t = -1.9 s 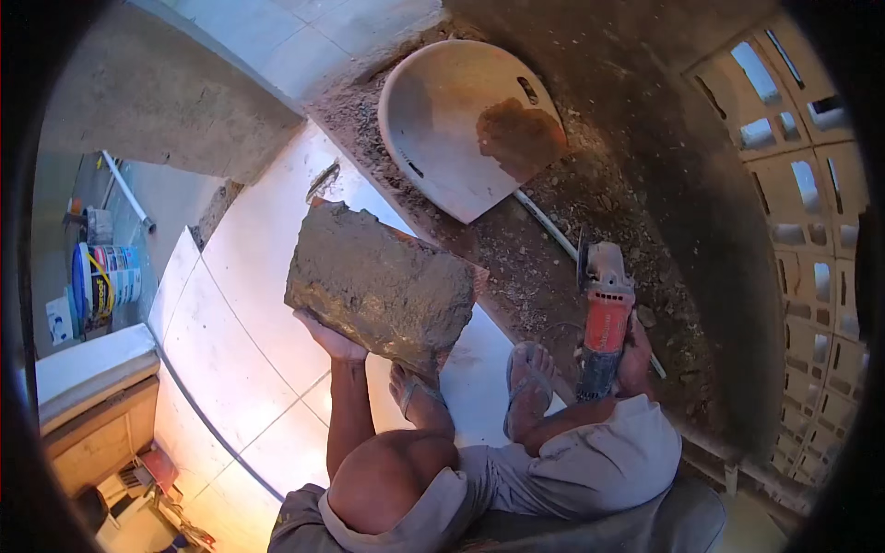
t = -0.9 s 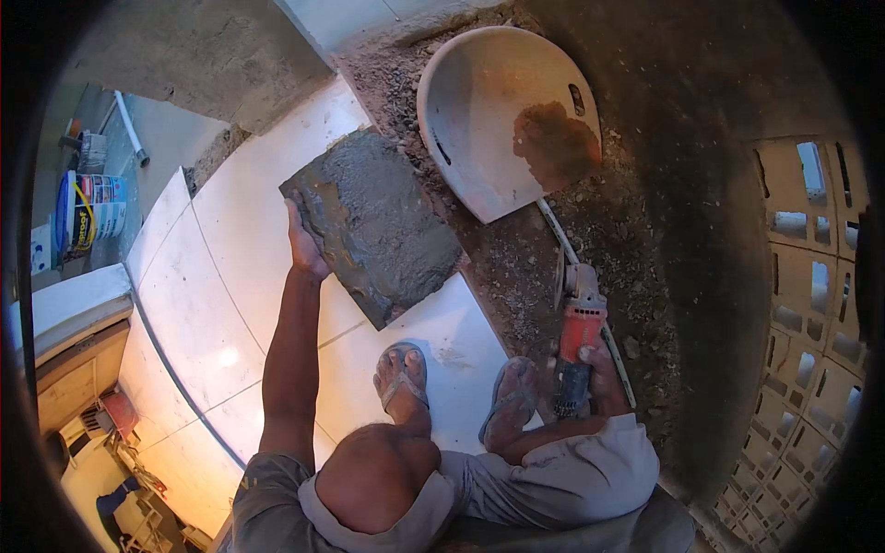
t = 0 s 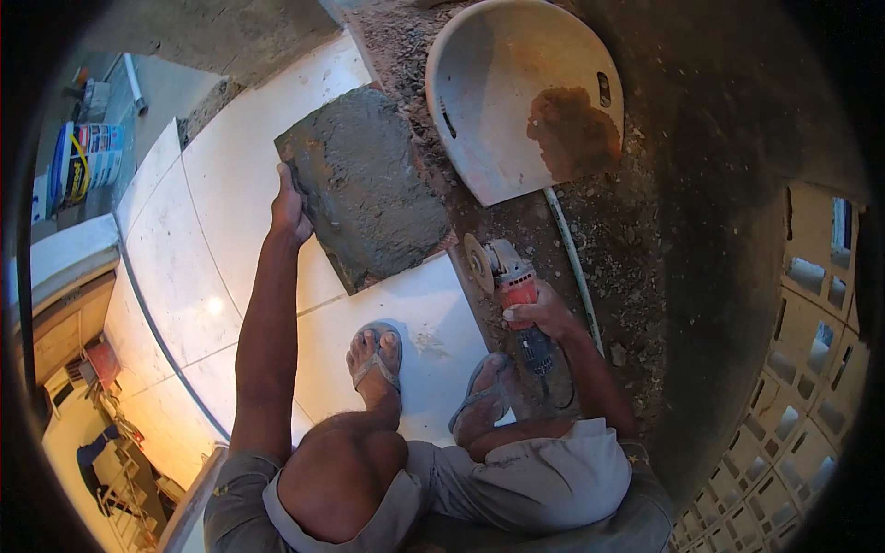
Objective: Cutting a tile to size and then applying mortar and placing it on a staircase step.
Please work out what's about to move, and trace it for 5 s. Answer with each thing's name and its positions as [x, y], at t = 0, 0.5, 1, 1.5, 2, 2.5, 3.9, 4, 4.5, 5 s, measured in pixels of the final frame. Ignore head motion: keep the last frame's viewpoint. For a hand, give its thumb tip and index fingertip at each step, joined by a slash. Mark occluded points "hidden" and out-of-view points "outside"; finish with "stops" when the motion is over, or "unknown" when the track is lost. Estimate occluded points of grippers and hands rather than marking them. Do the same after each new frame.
red angle grinder: [519, 294] [513, 292] [513, 294] [516, 295] [517, 294] [515, 293] [510, 280] [512, 278] [508, 266] [505, 263]
right hand: [507, 314]/[506, 289] [503, 310]/[505, 287] [505, 313]/[503, 293] [506, 312]/[503, 290] [505, 312]/[505, 292] [504, 311]/[506, 291] [501, 294]/[501, 276] [503, 292]/[502, 273] [498, 284]/[498, 264] [494, 281]/[496, 261]

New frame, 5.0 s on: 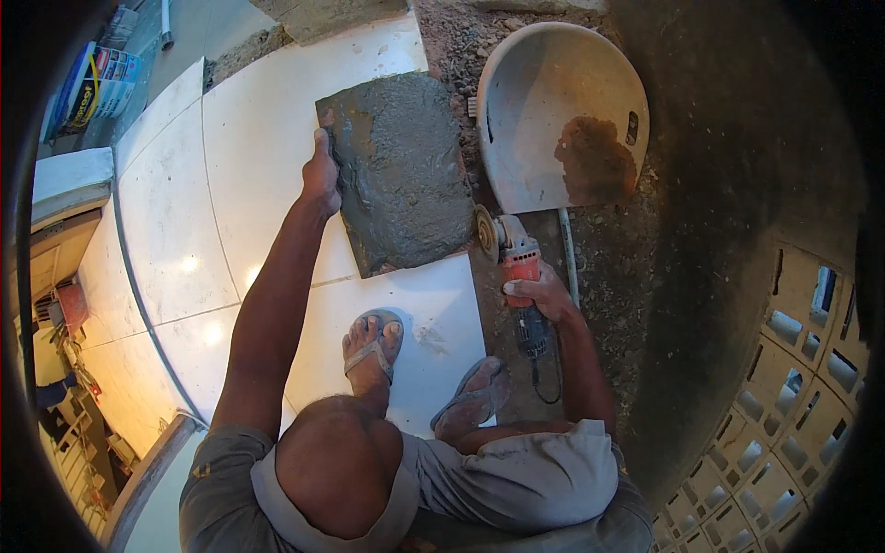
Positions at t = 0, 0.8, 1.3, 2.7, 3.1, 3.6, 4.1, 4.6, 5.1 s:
red angle grinder: [520, 272] [520, 263] [523, 253] [524, 245] [521, 239] [522, 238] [521, 230] [517, 221] [512, 214]
right hand: [508, 287]/[510, 268] [509, 276]/[509, 256] [511, 265]/[509, 247] [512, 257]/[512, 243] [508, 251]/[509, 238] [511, 248]/[511, 238] [509, 239]/[508, 231] [506, 227]/[507, 221] [500, 220]/[502, 212]

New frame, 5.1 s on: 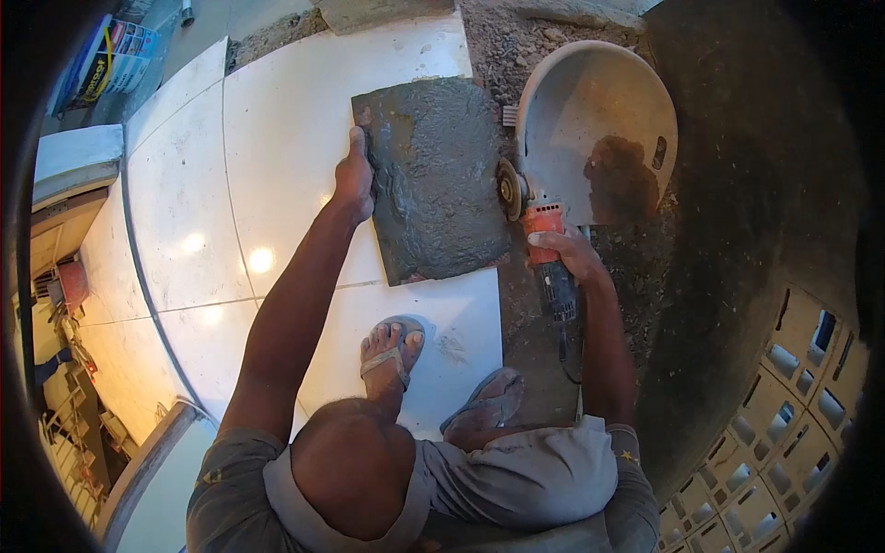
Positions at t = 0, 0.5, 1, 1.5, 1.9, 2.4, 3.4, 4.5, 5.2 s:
mortar-coated wood-look tile: [431, 180] [428, 180] [426, 177] [409, 175] [402, 173] [378, 172] [418, 177] [411, 225] hidden
red angle grinder: [543, 232] [566, 241] [592, 291] [622, 280] [630, 287] [595, 264] [615, 280] [641, 283] hidden
left hand: [356, 130]/[377, 136] [352, 129]/[375, 124] [354, 130]/[377, 128] [343, 131]/[367, 129] [334, 131]/[356, 131] [309, 130]/[331, 129] [349, 127]/[374, 127] [282, 199]/[332, 181] unknown
right hand: [533, 238]/[532, 228] [567, 246]/[549, 234] [610, 284]/[580, 272] [629, 288]/[599, 267] [632, 302]/[609, 282] [595, 273]/[575, 274] [592, 283]/[613, 292] [562, 361]/[571, 346] unknown

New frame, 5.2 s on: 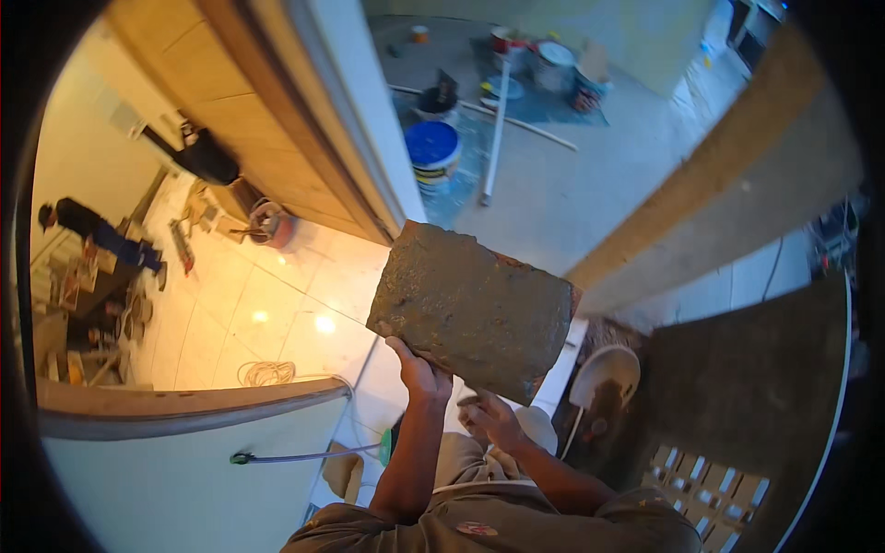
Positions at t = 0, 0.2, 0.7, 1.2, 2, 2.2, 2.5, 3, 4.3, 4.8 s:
mortar-coated wood-look tile: [473, 310] [361, 265] [205, 243] [130, 231] [114, 211] [113, 202] [113, 190] [110, 185] [74, 235] [82, 259]
left hand: [392, 344]/[418, 321] [296, 314]/[317, 287] [185, 297]/[196, 278] [129, 256]/[129, 256] [116, 223]/[119, 221] [112, 212]/[115, 209] [111, 198]/[114, 196] [108, 188]/[110, 187] [73, 237]/[75, 238] [81, 260]/[83, 260]
right hand: [473, 418]/[466, 406] [371, 331]/[362, 329] [220, 267]/[222, 269] [144, 224]/[143, 229] [119, 205]/[118, 206] [118, 197]/[118, 198] [118, 187]/[117, 187] [115, 176]/[115, 176] [75, 231]/[75, 233] [82, 255]/[84, 256]

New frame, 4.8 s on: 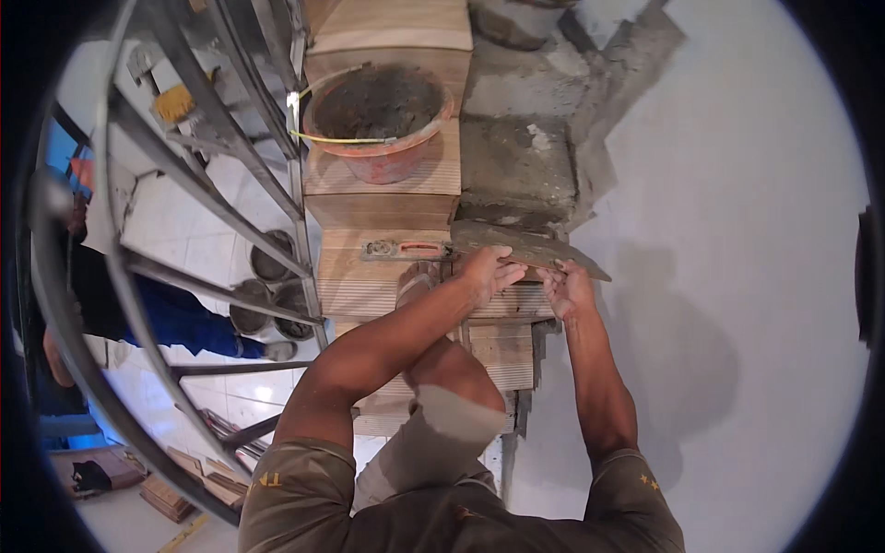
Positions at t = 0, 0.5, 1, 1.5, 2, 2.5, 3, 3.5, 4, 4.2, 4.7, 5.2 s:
mortar-coated wood-look tile: [530, 253] [513, 241] [516, 232] [521, 222] [505, 216] [498, 214] [500, 215] [508, 214] stops
left hand: [508, 248]/[513, 252] [500, 238]/[505, 247] [503, 227]/[511, 241] [497, 226]/[493, 225] [452, 207]/[461, 199] [456, 209]/[460, 198] [450, 204]/[461, 196] [460, 201]/[465, 194] stops
right hand: [560, 260]/[554, 260] [552, 249]/[545, 252] [552, 235]/[546, 237] [552, 223]/[544, 226] [535, 209]/[531, 224] [528, 199]/[527, 208] [534, 203]/[531, 213] [561, 215]/[568, 209] [563, 214]/[564, 206] [565, 214]/[566, 206] [561, 215]/[565, 205] [495, 263]/[527, 259]

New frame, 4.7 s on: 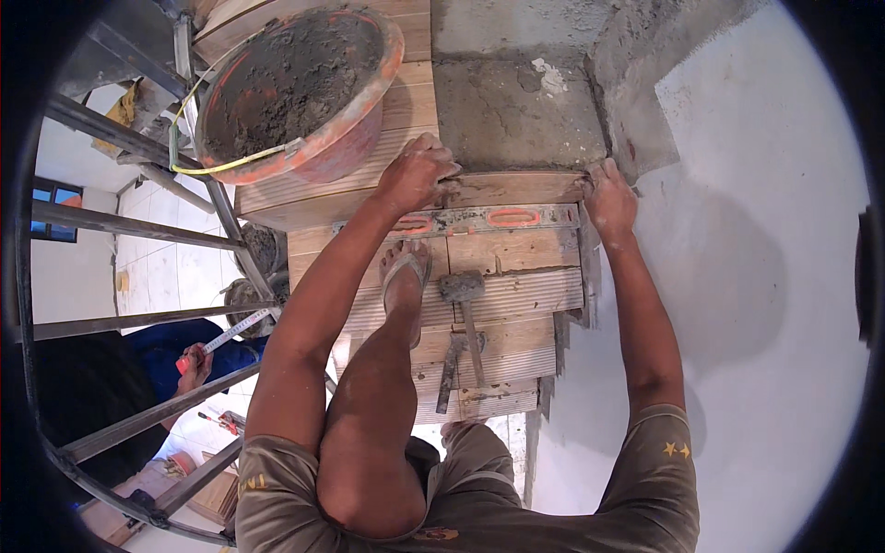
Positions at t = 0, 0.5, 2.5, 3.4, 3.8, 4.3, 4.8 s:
left hand: [447, 190]/[454, 170] [448, 189]/[449, 170] [456, 179]/[458, 165] [482, 178]/[483, 167] [467, 183]/[473, 169] [474, 157]/[478, 160] [471, 156]/[476, 174]
right hand: [587, 184]/[592, 170] [503, 242]/[543, 232] [278, 7]/[282, 6] [240, 52]/[246, 49] [236, 47]/[244, 44] outside outside

